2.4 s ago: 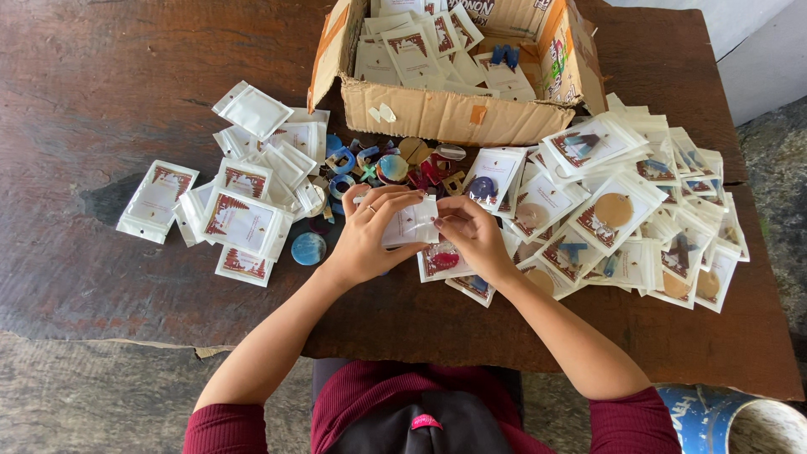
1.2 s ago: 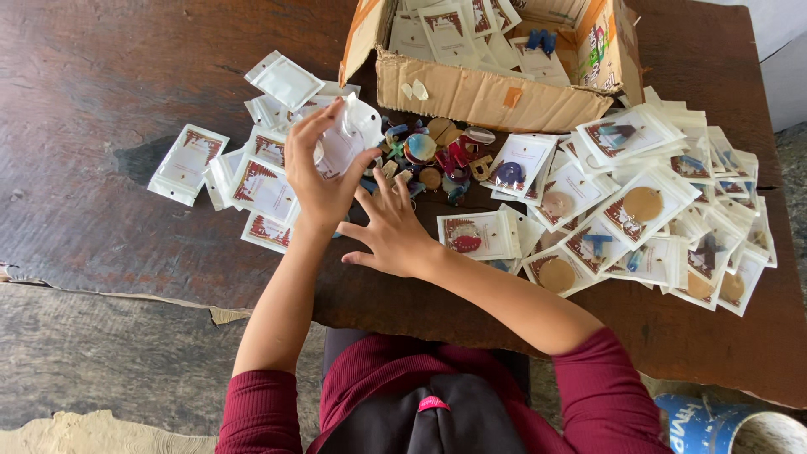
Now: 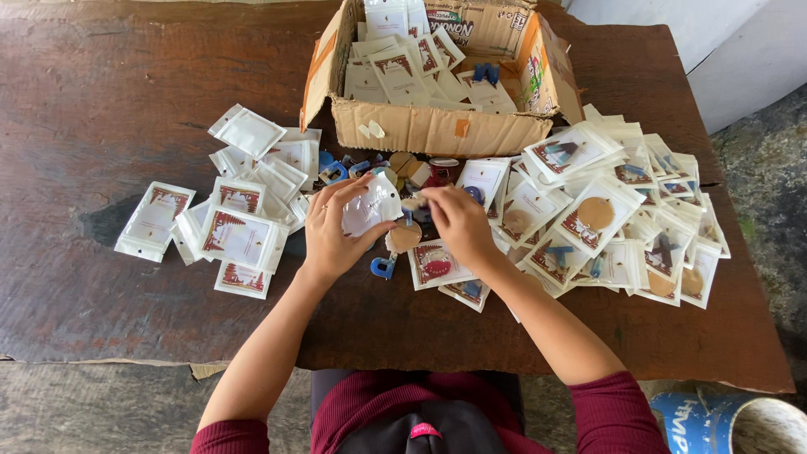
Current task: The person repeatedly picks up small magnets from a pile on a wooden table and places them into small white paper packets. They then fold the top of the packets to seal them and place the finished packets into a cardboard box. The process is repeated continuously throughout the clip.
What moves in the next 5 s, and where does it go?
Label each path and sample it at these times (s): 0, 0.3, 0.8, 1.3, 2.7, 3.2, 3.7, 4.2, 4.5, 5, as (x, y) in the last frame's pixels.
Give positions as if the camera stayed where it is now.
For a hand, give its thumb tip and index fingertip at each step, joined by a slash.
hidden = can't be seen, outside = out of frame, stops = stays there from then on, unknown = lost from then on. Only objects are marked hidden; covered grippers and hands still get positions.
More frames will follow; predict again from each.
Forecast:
white packet with printed card: (371, 206) (374, 204) (384, 216) (394, 221) (388, 220) (391, 223) (398, 228) (408, 241) stops
blue and gold letter charm: hidden (425, 190) (413, 218) (413, 224) (383, 223) (380, 228) (387, 239) (406, 260) (403, 256) (409, 252)
left hand: (396, 219)/(364, 189) (394, 219)/(365, 182) (402, 238)/(386, 189) (412, 243)/(399, 194) (409, 243)/(389, 195) (410, 244)/(392, 202) (417, 248)/(404, 214) (399, 225)/(382, 193) (396, 221)/(381, 195) (391, 215)/(381, 194)
right hand: (429, 202)/(421, 195) (441, 198)/(441, 180) (432, 207)/(423, 199) (430, 209)/(433, 207) (420, 233)/(400, 226) (412, 235)/(405, 235) (402, 250)/(393, 249) (414, 230)/(419, 215) (418, 222)/(421, 234) (427, 216)/(431, 234)

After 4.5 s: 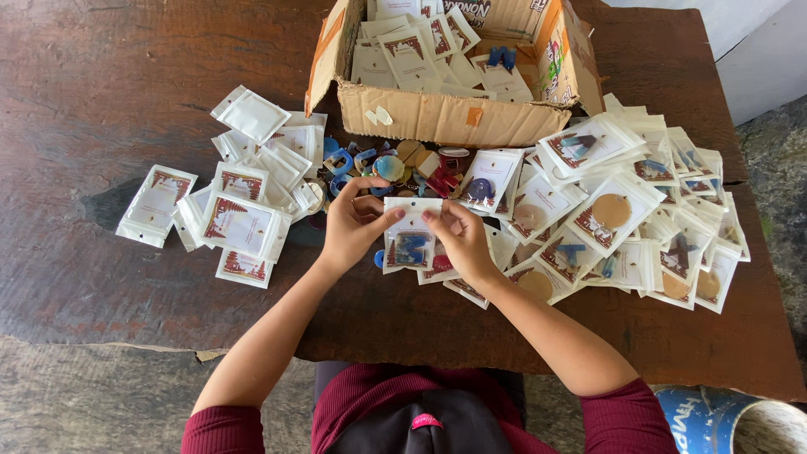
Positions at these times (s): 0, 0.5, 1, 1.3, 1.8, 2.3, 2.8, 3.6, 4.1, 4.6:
white packet with printed card: (410, 232) (414, 230) (415, 230) (416, 228) (699, 283) (609, 310) (600, 309) stops
blue and gold letter charm: (409, 248) (414, 245) (416, 245) (417, 242) (685, 293) (602, 312) (592, 308) stops
dark blue letter charm: (501, 57) (501, 57) (501, 57) (501, 57) (501, 57) (501, 57) (501, 57) (495, 22) (414, 191) (409, 203)
left hand: (402, 213)/(387, 185) (397, 206)/(387, 184) (401, 207)/(391, 184) (401, 208)/(391, 183) (404, 212)/(398, 187) (410, 213)/(407, 192) (423, 232)/(427, 226) (412, 227)/(413, 222) (323, 177)/(323, 166) (278, 180)/(252, 147)
right hand: (425, 215)/(427, 227) (435, 209)/(438, 227) (437, 210)/(445, 231) (440, 211)/(446, 227) (724, 279)/(758, 266) (647, 307)/(660, 314) (531, 109)/(528, 90) (490, 33)/(485, 11) (423, 200)/(402, 181) (423, 214)/(410, 197)

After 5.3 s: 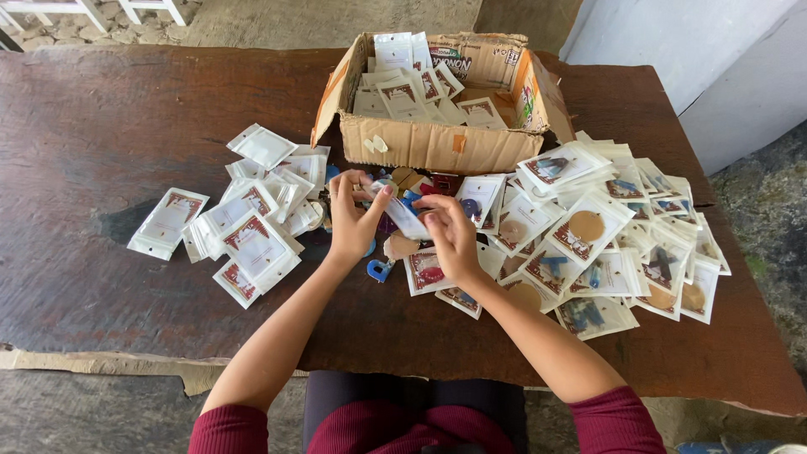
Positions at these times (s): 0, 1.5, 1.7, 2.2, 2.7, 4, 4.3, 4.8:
white packet with printed card: (401, 212) (389, 212) (400, 224) (374, 199) (371, 198) (394, 216) (395, 216) (396, 222)
tan round charm: (402, 243) (402, 243) (402, 243) (402, 243) (419, 213) (391, 218) (390, 220) (385, 229)
left hand: (388, 186)/(370, 184) (419, 238)/(407, 192) (427, 249)/(416, 201) (397, 214)/(375, 176) (396, 209)/(370, 178) (419, 239)/(390, 187) (420, 239)/(392, 188) (423, 249)/(395, 190)
right hand: (427, 217)/(423, 201) (428, 214)/(429, 206) (414, 228)/(410, 231) (413, 222)/(407, 210) (430, 210)/(425, 206) (435, 215)/(421, 201) (430, 214)/(426, 203) (421, 220)/(414, 217)

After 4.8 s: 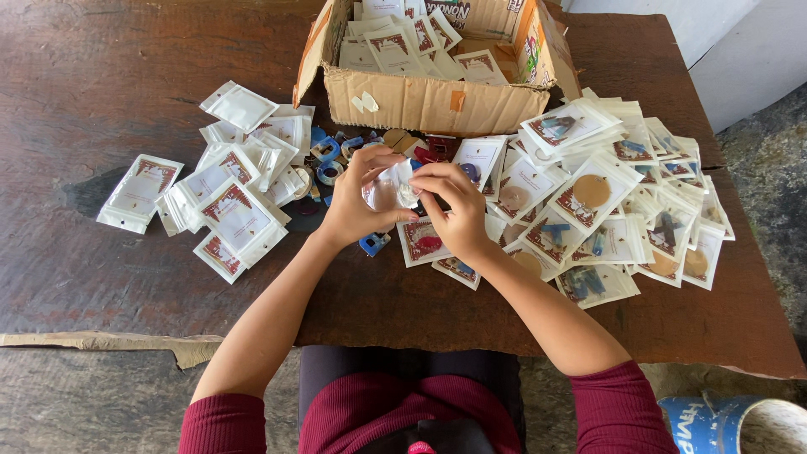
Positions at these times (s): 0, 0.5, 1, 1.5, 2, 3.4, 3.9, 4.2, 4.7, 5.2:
white packet with printed card: (390, 188) (392, 199) (394, 189) (402, 195) (417, 200) (466, 183) (447, 178) stops
tan round charm: (377, 195) (375, 200) (375, 196) (392, 217) (415, 222) (471, 198) (453, 197) stops
white packet with printed card: hidden hidden hidden hidden hidden hidden (250, 158) (344, 154) (386, 174) (381, 193)
left hand: (420, 217)/(388, 152) (421, 229)/(395, 153) (423, 225)/(398, 151) (403, 176)/(380, 143) (403, 181)/(389, 156) (267, 161)/(247, 149) (300, 171)/(283, 134) (336, 154)/(315, 105) (373, 186)/(370, 154) (404, 226)/(391, 160)
right hand: (418, 185)/(410, 181) (420, 183)/(426, 191) (419, 184)/(419, 193) (424, 180)/(426, 158) (420, 181)/(429, 166) (470, 170)/(488, 150) (453, 162)/(454, 150) (404, 202)/(402, 174) (412, 189)/(414, 175) (395, 210)/(386, 204)

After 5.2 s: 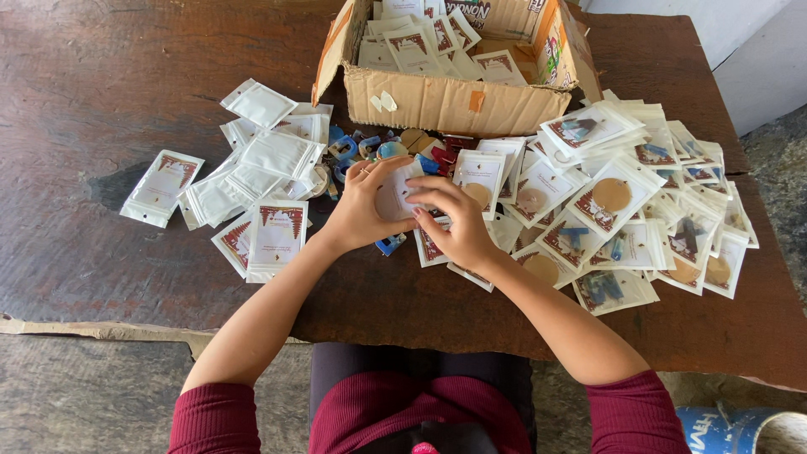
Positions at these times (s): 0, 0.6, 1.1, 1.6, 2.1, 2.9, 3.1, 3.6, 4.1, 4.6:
white packet with printed card: (401, 192) (399, 186) (386, 173) (379, 169) (396, 184) (385, 169) (386, 169) (408, 201) (420, 208) (419, 210)
pale pink round charm: (395, 219) (395, 219) (395, 219) (405, 209) (398, 188) (402, 203) (403, 207) (406, 216) (420, 225) (419, 225)
left hand: (423, 226)/(411, 160) (414, 217)/(409, 160) (406, 188)/(390, 146) (402, 180)/(378, 145) (418, 208)/(407, 159) (407, 190)/(372, 141) (409, 191)/(375, 143) (408, 188)/(383, 148) (403, 183)/(389, 161) (401, 181)/(386, 172)
right hand: (414, 209)/(405, 203) (434, 193)/(425, 175) (436, 191)/(426, 186) (410, 220)/(397, 201) (426, 190)/(417, 182) (436, 188)/(433, 175) (431, 193)/(428, 176) (420, 204)/(423, 191) (437, 183)/(439, 199) (436, 184)/(440, 202)

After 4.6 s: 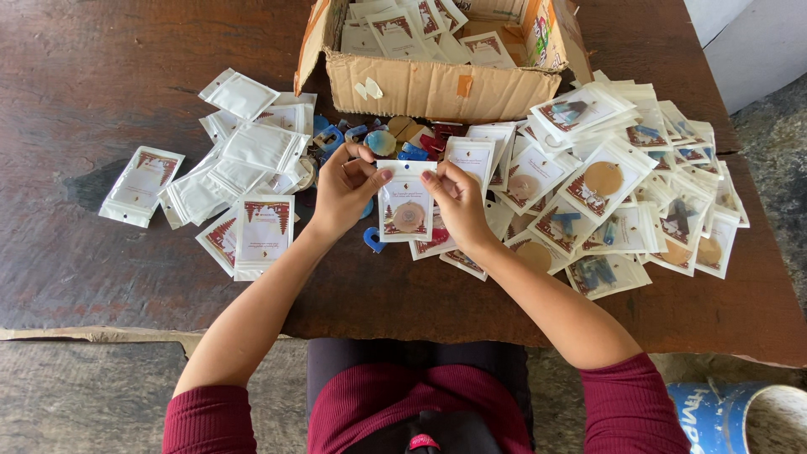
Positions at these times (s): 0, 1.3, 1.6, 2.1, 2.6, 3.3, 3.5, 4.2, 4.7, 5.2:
white packet with printed card: (469, 163) (453, 169) (492, 157) (496, 167) stops
tan round charm: hidden (450, 185) (465, 184) (498, 181) stops
white packet with printed card: (407, 201) (498, 152) (535, 155) (541, 166) stops
pale pink round charm: (409, 216) hidden hidden (531, 182) stops
white packet with printed card: (265, 146) (265, 146) (250, 147) (315, 164) (381, 171) (358, 158) (358, 160) (379, 177) (383, 184) (367, 158)
blue letter D charm: (373, 240) (373, 240) (373, 240) (373, 240) (373, 240) (374, 239) (378, 227) (411, 165) (385, 189) hidden
left hand: (389, 171)/(373, 161) (357, 165)/(356, 148) (308, 166)/(299, 124) (342, 153)/(354, 149) (413, 192)/(397, 143) (388, 175)/(354, 125) (386, 174)/(352, 126) (400, 197)/(382, 141) (407, 206)/(394, 153) (384, 170)/(334, 121)
right hand: (425, 173)/(430, 191) (445, 183)/(455, 155) (482, 181)/(498, 155) (424, 175)/(419, 144) (416, 186)/(418, 187) (387, 247)/(383, 229) (393, 228)/(391, 223) (430, 167)/(421, 161) (411, 185)/(408, 188) (415, 190)/(411, 177)

